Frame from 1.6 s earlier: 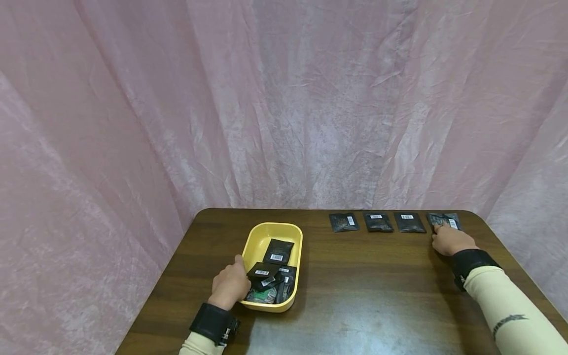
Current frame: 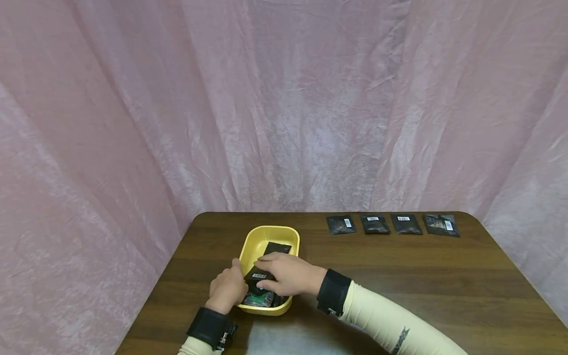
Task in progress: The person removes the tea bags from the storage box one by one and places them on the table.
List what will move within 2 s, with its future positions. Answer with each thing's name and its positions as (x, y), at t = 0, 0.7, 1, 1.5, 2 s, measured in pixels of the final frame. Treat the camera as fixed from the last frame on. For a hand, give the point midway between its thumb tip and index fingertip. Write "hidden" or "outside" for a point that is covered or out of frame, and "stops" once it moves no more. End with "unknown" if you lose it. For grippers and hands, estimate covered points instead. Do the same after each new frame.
right hand: (255, 272) (254, 286) (256, 282) (259, 272) (262, 261)

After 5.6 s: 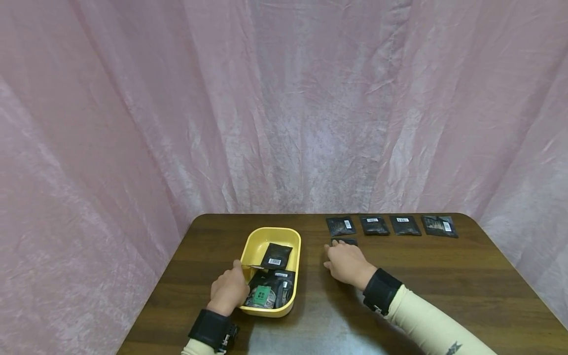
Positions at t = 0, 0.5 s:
right hand: (322, 255) (299, 248)

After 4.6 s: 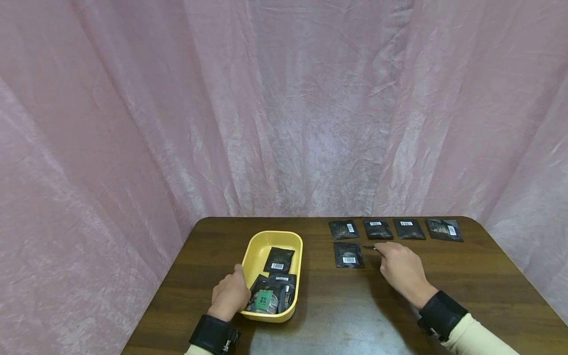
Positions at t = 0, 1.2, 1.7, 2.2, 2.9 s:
black tea bag with barcode: (374, 248) (383, 257) (383, 256) (382, 256) (387, 259)
right hand: (377, 250) (380, 266) (381, 265) (380, 263) (324, 247)

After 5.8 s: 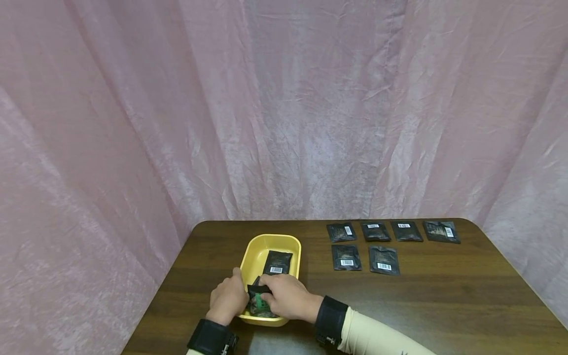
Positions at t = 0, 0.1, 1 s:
tea bag with green label: (260, 301) (261, 299) (269, 281)
right hand: (257, 293) (256, 292) (268, 271)

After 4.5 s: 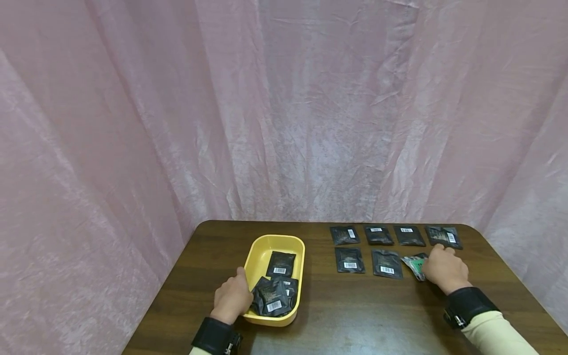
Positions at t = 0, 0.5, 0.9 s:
right hand: (428, 254) (371, 239) (314, 241)

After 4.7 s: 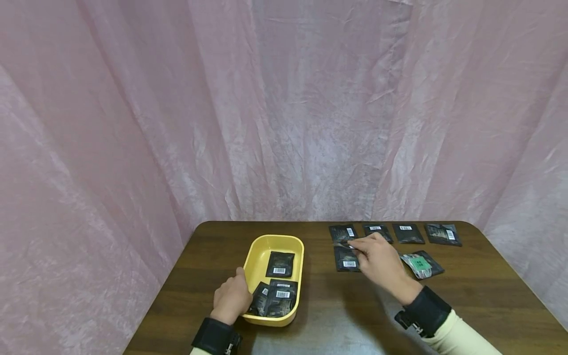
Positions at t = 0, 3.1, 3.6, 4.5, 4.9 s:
black tea bag with barcode: (352, 246) hidden (458, 266) stops

